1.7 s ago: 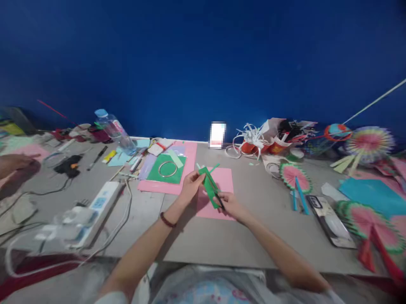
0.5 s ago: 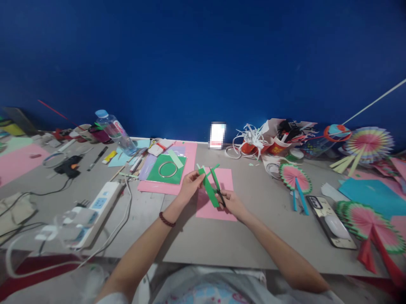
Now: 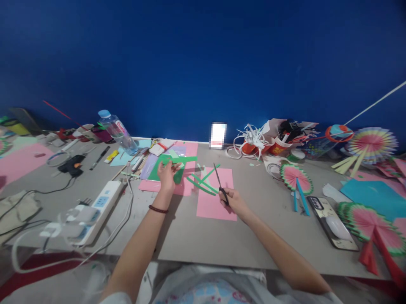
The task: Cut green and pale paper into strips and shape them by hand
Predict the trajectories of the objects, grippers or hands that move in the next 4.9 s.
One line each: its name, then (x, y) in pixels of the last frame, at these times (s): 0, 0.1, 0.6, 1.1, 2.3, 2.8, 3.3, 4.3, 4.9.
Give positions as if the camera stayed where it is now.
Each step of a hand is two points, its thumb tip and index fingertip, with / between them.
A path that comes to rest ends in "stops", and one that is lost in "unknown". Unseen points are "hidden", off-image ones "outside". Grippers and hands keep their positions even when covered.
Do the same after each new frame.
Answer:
black-handled scissors: (222, 190) (222, 189) (231, 183) (238, 175) stops
small pink paper sheet: (215, 196) (215, 196) (215, 196) (215, 196) (215, 190) (213, 190) (212, 190) (213, 183) (213, 183)
green paper strip: (202, 187) (202, 187) (202, 187) (207, 190) (201, 181) (196, 179) (201, 176) (214, 203) (210, 209)
green paper strip: (205, 184) (205, 184) (205, 184) (211, 189) (208, 183) (196, 172) stops
left hand: (173, 160)/(167, 161) (174, 160)/(168, 160) (180, 164)/(168, 152) (209, 194)/(212, 184) (199, 180)/(198, 178) (195, 181)/(195, 181) (202, 174)/(201, 178) (218, 188)/(212, 189) (216, 193)/(215, 195)
right hand: (216, 192)/(223, 200) (217, 191)/(222, 199) (224, 184)/(228, 191) (237, 180)/(238, 179) (238, 179)/(237, 179) (222, 191)/(221, 185) (218, 196)/(217, 184) (215, 193)/(218, 199) (239, 159)/(235, 157)

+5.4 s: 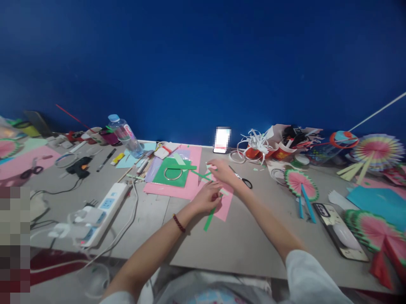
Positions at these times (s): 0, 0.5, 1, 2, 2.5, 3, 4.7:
black-handled scissors: (242, 180) (242, 180) (242, 180) (271, 191) (275, 196) stops
small green paper piece: (181, 167) (196, 166) (210, 165) (212, 171) (212, 171) (212, 171) (179, 159)
white tape roll: (173, 173) (195, 166) (219, 159) (264, 181) (245, 194) (239, 190) hidden
small pink paper sheet: (223, 199) (223, 199) (224, 196) (235, 200) (230, 193) (226, 188) (226, 188)
left hand: (220, 199)/(221, 200) (213, 194)/(215, 193) (218, 193)/(220, 194) (224, 201)/(227, 202) (224, 196)/(225, 194) (216, 192)/(218, 194) (219, 192)/(218, 194)

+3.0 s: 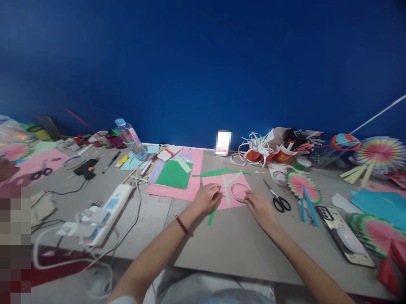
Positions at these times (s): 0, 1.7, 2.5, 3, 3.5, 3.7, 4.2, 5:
small green paper piece: (213, 173) (181, 162) (179, 167) stops
white tape roll: (240, 193) hidden (238, 194) (238, 192) (240, 188) (243, 186) (230, 185) (241, 185)
pale paper strip: (226, 191) (226, 191) (226, 191) (225, 187) (214, 172) stops
left hand: (217, 194)/(219, 196) (221, 194)/(219, 197) (220, 194)/(220, 194) (224, 204)/(228, 203) (217, 192)/(223, 189) (223, 198)/(229, 196) (225, 196)/(227, 198) (228, 209)/(230, 211)
right hand: (246, 201)/(244, 200) (185, 161)/(183, 159) (232, 182)/(231, 181) (241, 200)/(240, 202) (243, 196)/(241, 195) (246, 192)/(247, 193) (230, 197)/(226, 194) (240, 196)/(229, 193)

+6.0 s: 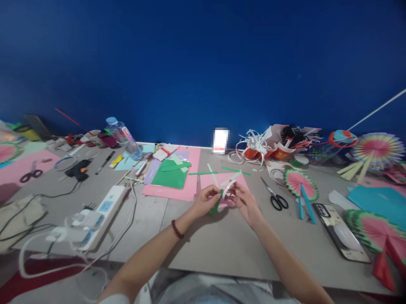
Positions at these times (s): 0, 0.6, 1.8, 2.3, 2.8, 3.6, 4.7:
white tape roll: (229, 187) (230, 190) (232, 200) (228, 205) (225, 195) (228, 187) (233, 161)
green paper strip: (216, 205) (223, 192) hidden (220, 195) (213, 203) (219, 207) (213, 172)
left hand: (223, 194)/(219, 198) (222, 196)/(224, 198) (222, 206)/(229, 204) (218, 196)/(220, 196) (218, 186)/(216, 189) (225, 195)/(223, 198) (213, 163)/(209, 163)
right hand: (236, 190)/(231, 184) (224, 200)/(225, 180) (229, 204)/(225, 199) (233, 201)/(229, 198) (232, 195)/(232, 187) (230, 192)/(231, 190) (234, 168)/(238, 162)

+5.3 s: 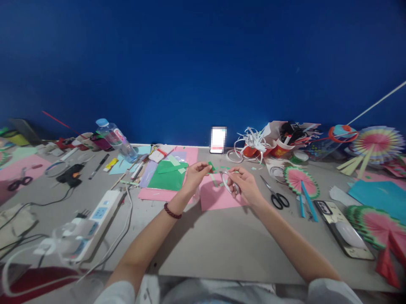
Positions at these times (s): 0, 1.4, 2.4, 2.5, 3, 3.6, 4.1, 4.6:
green paper strip: (212, 168) (225, 172) (225, 169) (225, 169) (224, 174) (223, 169) (223, 170) (220, 167)
left hand: (214, 167)/(210, 168) (224, 176)/(224, 177) (225, 177)/(225, 177) (225, 177)/(225, 177) (226, 177)/(225, 177) (223, 174)/(224, 174) stops
right hand: (229, 173)/(230, 172) (226, 175)/(231, 181) (226, 174)/(231, 180) (226, 174)/(231, 180) (226, 175)/(231, 180) (225, 176)/(227, 177) stops

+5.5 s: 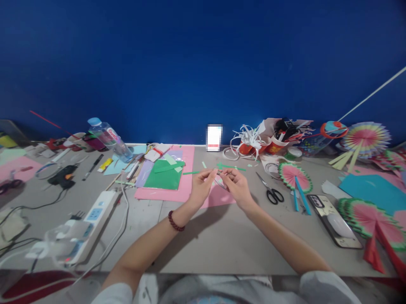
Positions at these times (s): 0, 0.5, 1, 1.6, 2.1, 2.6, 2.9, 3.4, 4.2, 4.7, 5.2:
white tape roll: (219, 179) (219, 178) (219, 178) (219, 173) (218, 173) stops

